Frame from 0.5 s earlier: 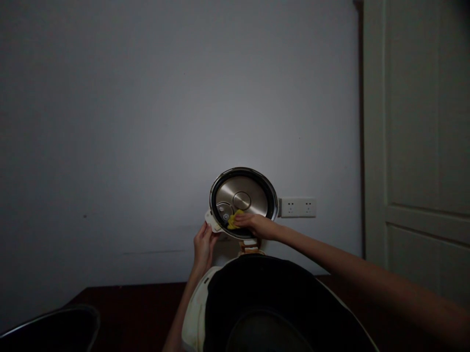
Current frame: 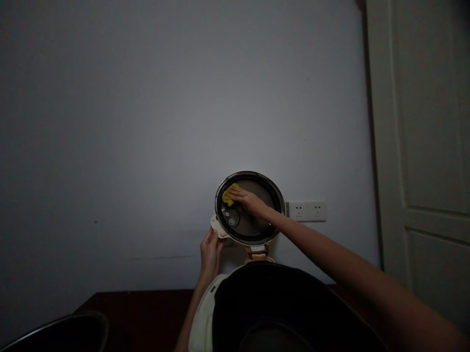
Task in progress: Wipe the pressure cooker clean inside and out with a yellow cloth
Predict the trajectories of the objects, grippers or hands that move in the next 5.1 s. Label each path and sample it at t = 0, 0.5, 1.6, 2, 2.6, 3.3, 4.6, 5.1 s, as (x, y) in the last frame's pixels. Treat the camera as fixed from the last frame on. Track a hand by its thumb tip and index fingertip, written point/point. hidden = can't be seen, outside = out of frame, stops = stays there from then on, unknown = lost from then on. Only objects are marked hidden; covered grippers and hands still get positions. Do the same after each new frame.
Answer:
yellow cloth with black trim: (231, 195) (254, 193) (221, 198) (219, 207) (242, 242) (268, 238) (280, 171) (272, 234)
right hand: (238, 203)/(227, 201) (261, 200)/(251, 193) (223, 196)/(222, 192) (222, 212)/(219, 205) (251, 243)/(244, 239) (274, 236)/(272, 234) (277, 189)/(277, 195) (276, 238)/(269, 237)

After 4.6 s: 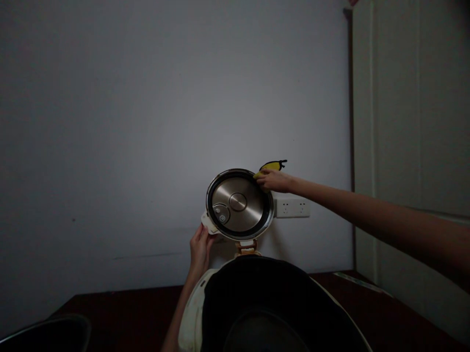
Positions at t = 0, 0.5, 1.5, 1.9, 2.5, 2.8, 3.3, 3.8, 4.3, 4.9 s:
yellow cloth with black trim: (269, 169) (261, 230) (269, 170) (282, 198) (235, 195) (220, 184) (210, 215) (233, 228) (213, 188) (254, 181)
right hand: (267, 186)/(266, 192) (264, 233)/(258, 232) (266, 187)/(263, 191) (271, 213)/(269, 213) (233, 189)/(231, 189) (221, 177)/(222, 173) (212, 216)/(209, 212) (239, 220)/(230, 222) (213, 184)/(211, 183) (259, 177)/(257, 175)

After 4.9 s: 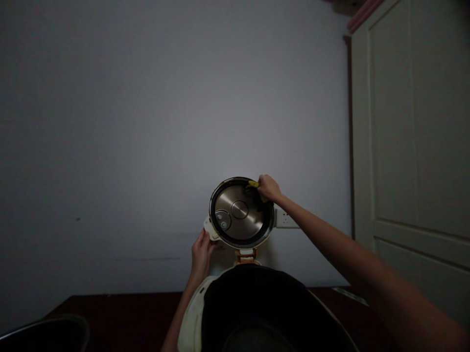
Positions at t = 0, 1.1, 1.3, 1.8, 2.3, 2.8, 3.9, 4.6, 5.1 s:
yellow cloth with black trim: (256, 190) (260, 206) (230, 193) (232, 188) (265, 199) (263, 236) (244, 246) (253, 247) (229, 262)
right hand: (261, 186)/(259, 184) (262, 202)/(260, 199) (235, 188)/(231, 187) (236, 178)/(233, 176) (263, 192)/(267, 188) (269, 227)/(268, 225) (253, 253)/(248, 250) (262, 245)/(252, 247) (240, 259)/(227, 258)

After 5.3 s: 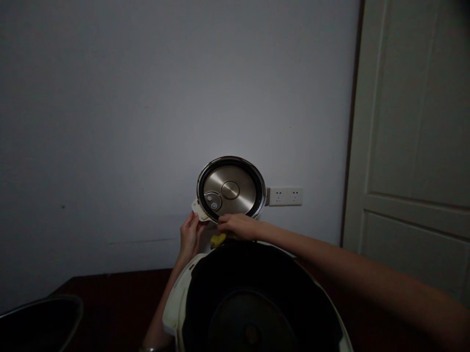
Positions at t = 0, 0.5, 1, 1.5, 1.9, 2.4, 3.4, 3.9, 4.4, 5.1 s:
yellow cloth with black trim: (219, 239) (239, 236) (276, 224) (271, 223) (237, 197) (213, 197) (195, 199) (198, 223) (197, 220) (193, 238)
left hand: (199, 212)/(200, 209) (199, 212)/(200, 209) (198, 213)/(200, 208) (196, 215)/(193, 207) (209, 179)/(204, 170) (193, 181)/(208, 185) (193, 209)/(201, 199) (193, 234)/(201, 223) (193, 235)/(202, 222) (189, 246)/(198, 245)
right hand: (226, 237)/(219, 236) (246, 233)/(245, 237) (270, 219)/(261, 216) (264, 216)/(258, 212) (235, 187)/(232, 181) (223, 183)/(214, 190) (259, 177)/(257, 185) stops

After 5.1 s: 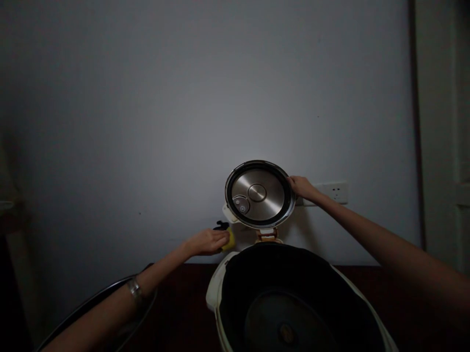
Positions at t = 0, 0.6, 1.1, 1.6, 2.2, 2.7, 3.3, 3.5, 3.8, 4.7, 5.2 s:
yellow cloth with black trim: (227, 238) (229, 224) (230, 209) (221, 223) (247, 167) (230, 185) (235, 220) (227, 207) (214, 186) (234, 164) (263, 160)
left hand: (224, 245)/(232, 244) (222, 234)/(231, 229) (224, 218)/(233, 214) (215, 229)/(223, 219) (242, 171)/(251, 165) (225, 195)/(230, 181) (232, 228)/(234, 219) (227, 213)/(225, 207) (218, 189)/(215, 185) (230, 202)/(228, 199) (230, 203)/(228, 201)
right hand: (287, 178)/(287, 186) (287, 179)/(287, 186) (286, 178)/(286, 185) (285, 178)/(285, 186) (285, 177)/(284, 184) (285, 177)/(283, 185) (285, 179)/(285, 185) (286, 178)/(285, 185) (277, 166)/(281, 163) (237, 162)/(234, 160) (269, 159)/(263, 157)

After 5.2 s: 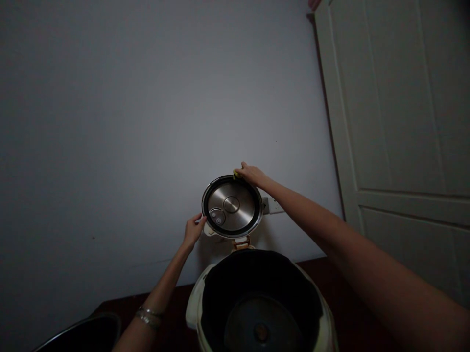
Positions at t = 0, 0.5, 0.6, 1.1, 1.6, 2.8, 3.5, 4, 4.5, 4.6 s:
yellow cloth with black trim: (236, 175) (255, 210) (250, 209) (259, 211) (239, 241) (214, 183) (215, 219) (216, 184) (247, 181) (251, 195)
left hand: (207, 217)/(205, 214) (208, 216)/(206, 213) (208, 217)/(206, 214) (207, 217)/(205, 213) (208, 217)/(205, 214) (199, 213)/(208, 214) (199, 211)/(207, 214) (207, 220)/(205, 215) stops
right hand: (242, 174)/(236, 172) (257, 213)/(254, 213) (252, 212)/(249, 212) (257, 220)/(257, 221) (245, 241)/(238, 240) (214, 186)/(213, 181) (220, 219)/(212, 218) (220, 190)/(219, 191) (245, 189)/(245, 190) (251, 197)/(251, 197)

